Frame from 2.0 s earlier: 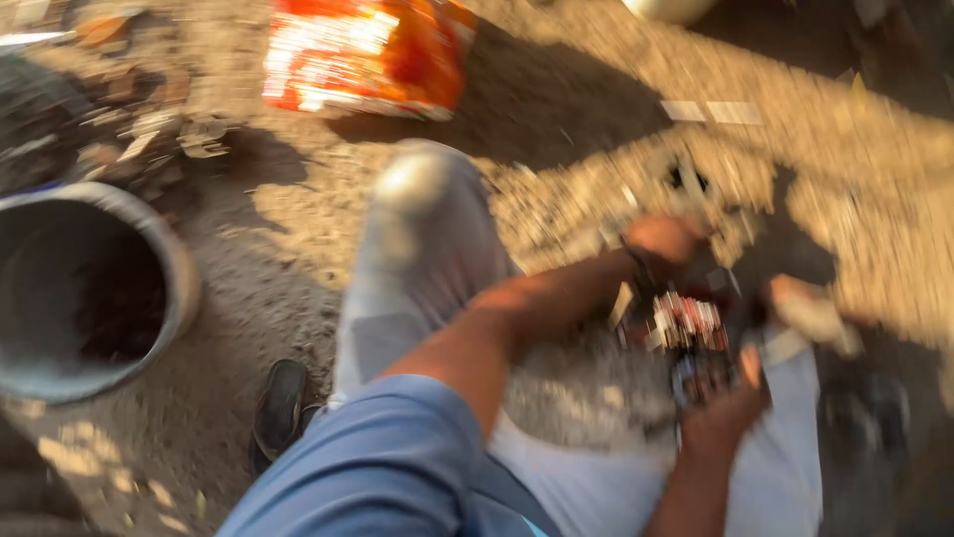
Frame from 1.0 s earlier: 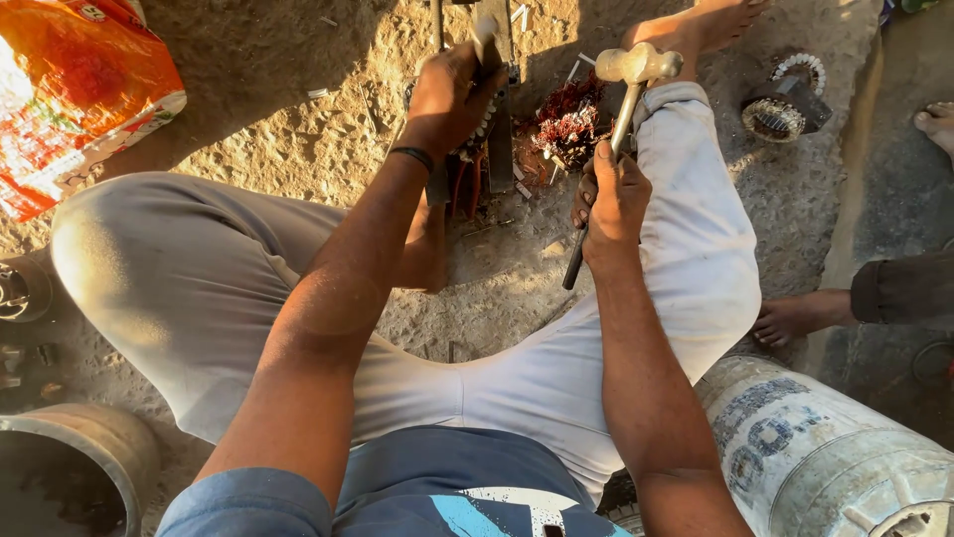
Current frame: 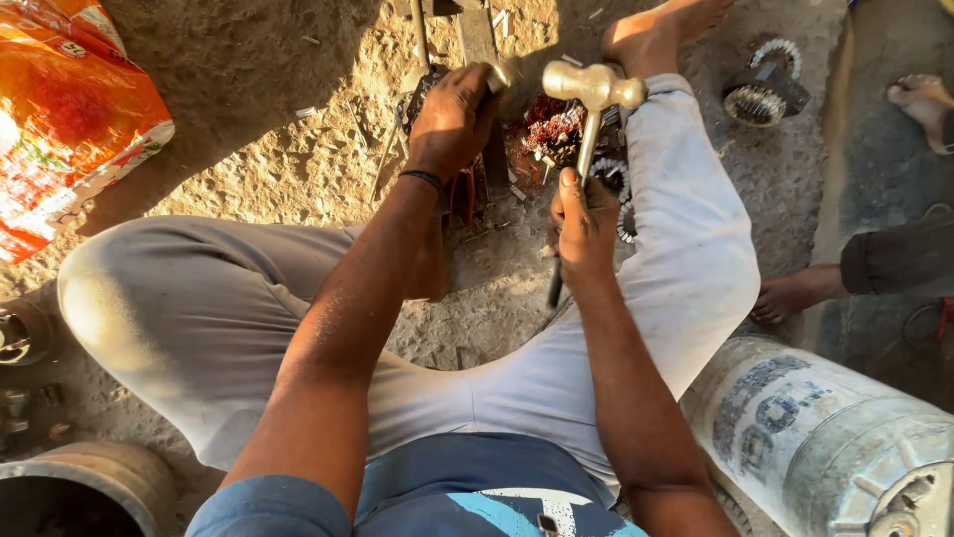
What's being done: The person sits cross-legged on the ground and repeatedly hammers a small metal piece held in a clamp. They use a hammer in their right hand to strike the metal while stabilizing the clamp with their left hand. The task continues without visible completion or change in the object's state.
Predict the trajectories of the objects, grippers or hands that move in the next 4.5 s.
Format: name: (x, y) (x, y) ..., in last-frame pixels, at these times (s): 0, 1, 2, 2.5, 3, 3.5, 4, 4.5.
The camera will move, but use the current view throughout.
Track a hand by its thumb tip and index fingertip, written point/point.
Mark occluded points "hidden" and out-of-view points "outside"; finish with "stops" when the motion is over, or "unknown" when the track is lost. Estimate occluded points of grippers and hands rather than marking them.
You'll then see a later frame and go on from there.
ball-peen hammer: (586, 152) (589, 148) (588, 153) (596, 158) (588, 161) (590, 166) (586, 162) (597, 168)
steel chisel: (492, 78) (468, 65) (487, 84) (429, 52) (364, 46) (481, 77) (494, 80) (511, 91)
left hand: (500, 87)/(494, 75) (484, 96)/(484, 82) (495, 96)/(486, 82) (453, 50)/(457, 53) (401, 46)/(401, 39) (493, 99)/(488, 86) (497, 103)/(490, 92) (511, 109)/(502, 102)
right hand: (573, 175)/(566, 194) (578, 161)/(574, 193) (566, 184)/(571, 215) (578, 179)/(577, 209) (569, 180)/(569, 209) stops

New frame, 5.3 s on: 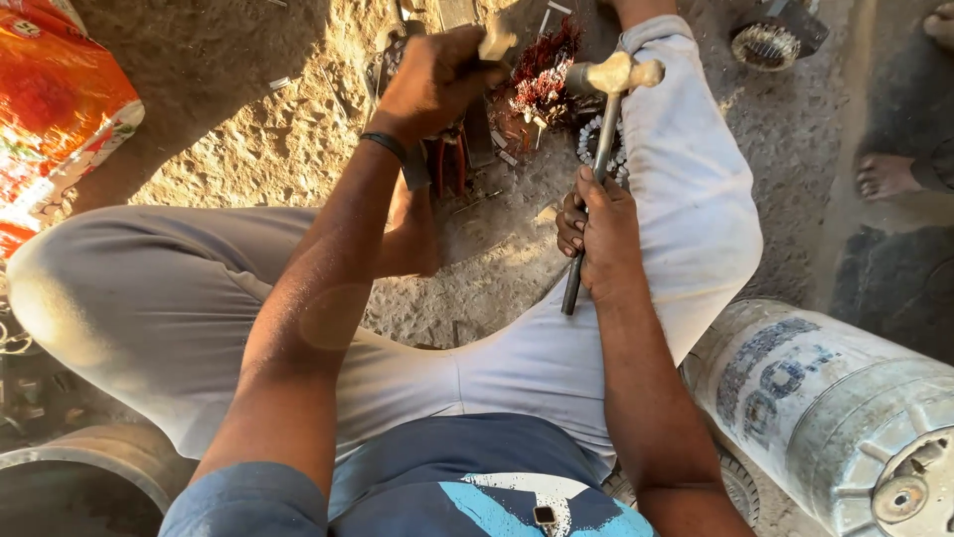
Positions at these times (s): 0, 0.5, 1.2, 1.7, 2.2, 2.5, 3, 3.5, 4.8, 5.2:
ball-peen hammer: (605, 143) (601, 146) (599, 146) (597, 145) (921, 113) (574, 119) (602, 123) (585, 127) (602, 146) (604, 154)
steel chisel: (486, 48) (439, 22) (466, 32) (461, 26) (482, 39) (475, 33) (437, 18) (465, 29) (474, 41) (453, 28)
left hand: (494, 65)/(493, 46) (466, 45)/(467, 38) (480, 58)/(465, 45) (474, 49)/(468, 48) (488, 63)/(479, 54) (480, 58)/(482, 43) (465, 39)/(463, 41) (482, 61)/(479, 48) (480, 51)/(473, 42) (414, 6)/(415, 1)
right hand: (585, 174)/(586, 204) (583, 168)/(582, 202) (582, 167)/(581, 201) (580, 169)/(579, 201) (772, 147)/(716, 161) (552, 162)/(560, 189) (586, 151)/(583, 184) (573, 157)/(571, 192) (581, 192)/(581, 214) (582, 187)/(584, 215)

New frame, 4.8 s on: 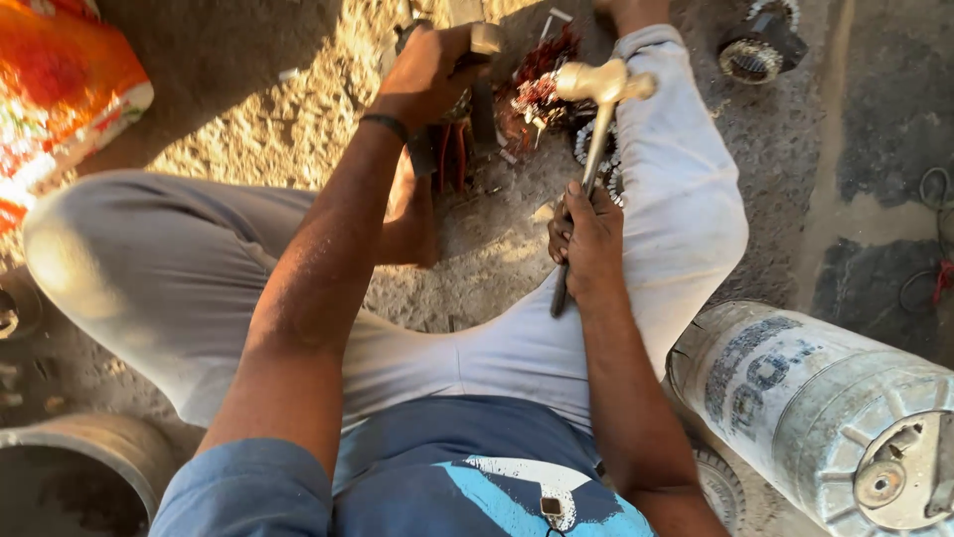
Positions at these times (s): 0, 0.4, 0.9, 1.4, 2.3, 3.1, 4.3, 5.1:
ball-peen hammer: (596, 146) (598, 155) (586, 152) (578, 156) (766, 77) (612, 111) (583, 131) (579, 132)
steel chisel: (477, 45) (458, 31) (431, 12) (457, 29) (510, 24) outside (469, 31) (494, 45)
left hand: (483, 55)/(476, 46) (422, 9)/(423, 4) (453, 10)/(454, 4) (473, 49)/(460, 16) (523, 29)/(514, 26) (511, 16)/outside (489, 58)/(481, 41) (500, 72)/(494, 30)
right hand: (576, 189)/(576, 211) (576, 185)/(578, 212) (567, 180)/(566, 207) (559, 180)/(560, 211) (735, 111)/(707, 135) (599, 124)/(598, 153) (571, 149)/(571, 182) (559, 155)/(566, 185)

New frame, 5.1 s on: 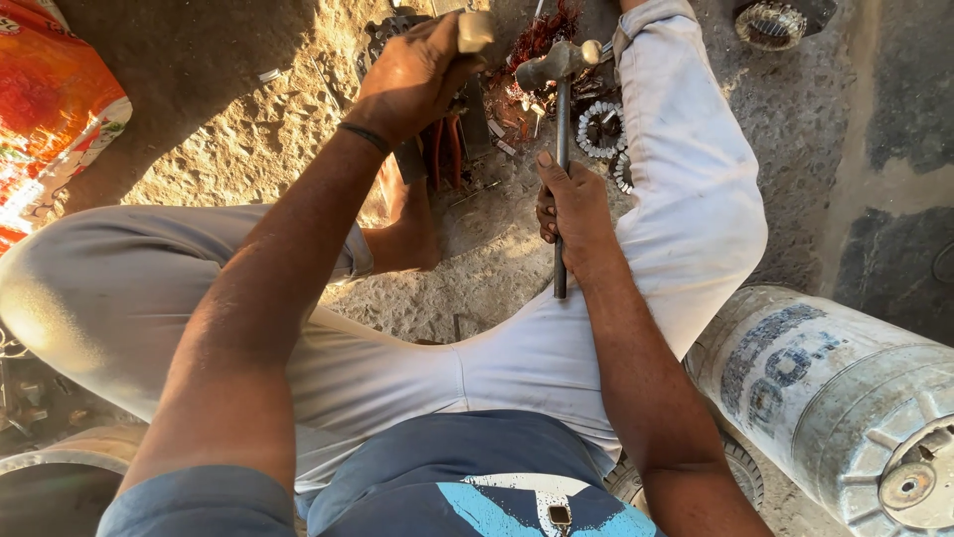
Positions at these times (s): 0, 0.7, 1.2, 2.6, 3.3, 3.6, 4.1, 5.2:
ball-peen hammer: (563, 128) (579, 113) (578, 121) (578, 128) (599, 118) (607, 113) (932, 198) (626, 104)
steel chisel: (468, 37) (484, 40) (457, 1) (467, 9) (457, 11) (470, 22) (482, 32) (470, 22)
left hand: (477, 67)/(466, 21) (490, 48)/(475, 29) (474, 43)/(459, 25) (482, 39)/(465, 26) (466, 34)/(454, 21) (477, 50)/(466, 24) (484, 60)/(472, 36) (485, 51)/(471, 37)
right hand: (544, 155)/(553, 185) (552, 151)/(560, 176) (552, 156)/(563, 183) (557, 170)/(560, 197) (580, 154)/(577, 190) (589, 150)/(580, 185) outside (607, 137)/(599, 173)

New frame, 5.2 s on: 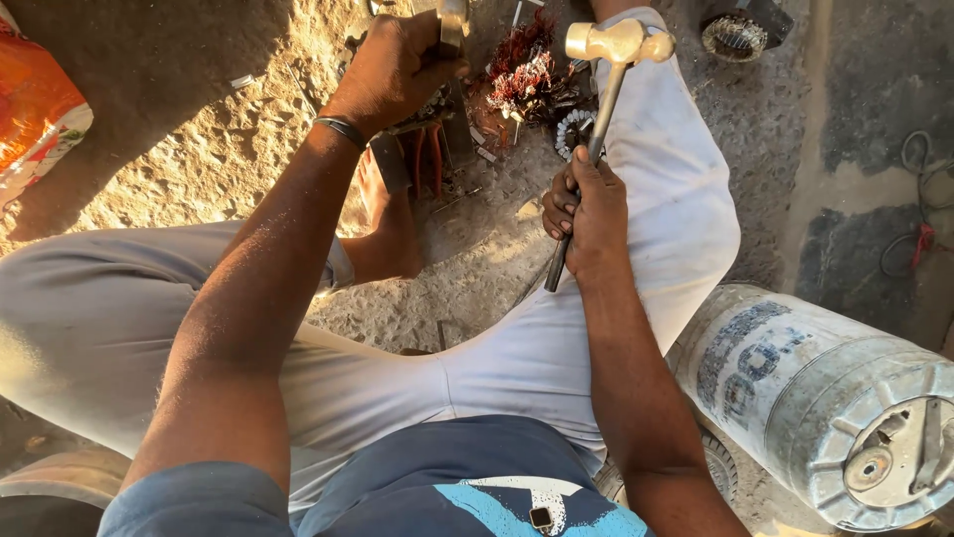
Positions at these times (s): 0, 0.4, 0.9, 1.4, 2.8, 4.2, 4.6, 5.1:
ball-peen hammer: (604, 116) (604, 115) (907, 229) (605, 150) (893, 219) (594, 132) (591, 132) (606, 132)
steel chisel: (449, 33) (466, 43) (484, 60) (454, 24) (481, 58) (449, 37) (459, 46) (466, 47)
left hand: (464, 62)/(449, 48) (473, 69)/(460, 59) (480, 83)/(471, 45) (462, 58)/(448, 48) (475, 80)/(467, 48) (458, 80)/(447, 65) (460, 79)/(444, 62) (468, 79)/(453, 60)
right hand: (586, 149)/(578, 184) (586, 150)/(578, 184) outside/(949, 205) (589, 184)/(583, 216) outside/(913, 219) (573, 171)/(570, 203) (573, 171)/(569, 204) (581, 176)/(577, 205)

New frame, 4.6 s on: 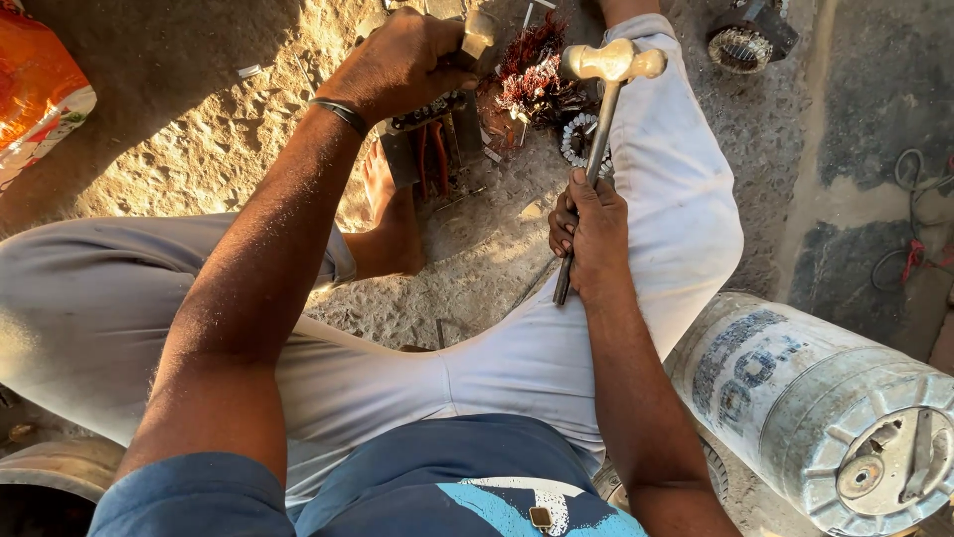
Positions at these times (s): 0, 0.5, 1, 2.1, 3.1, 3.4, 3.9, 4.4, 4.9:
ball-peen hammer: (601, 134) (616, 135) (914, 254) (604, 151) (709, 135) (613, 142) (602, 146) (624, 155) (622, 154)
steel chisel: (473, 45) (479, 45) (501, 65) (476, 47) (505, 60) (490, 49) (452, 30) (406, 7) outside
left hand: (472, 77)/(457, 59) (480, 78)/(466, 58) (490, 79)/(483, 71) (473, 83)/(465, 67) (489, 79)/(484, 67) (474, 68)/(471, 61) (422, 115)/(408, 15) (437, 120)/(378, 14) (400, 15)/(404, 4)
right hand: (581, 172)/(576, 205) (590, 178)/(584, 207) (816, 247)/(772, 229) (582, 191)/(576, 220) (650, 191)/(661, 196) (587, 191)/(585, 218) (578, 181)/(579, 213) (597, 185)/(591, 214) (593, 184)/(590, 214)

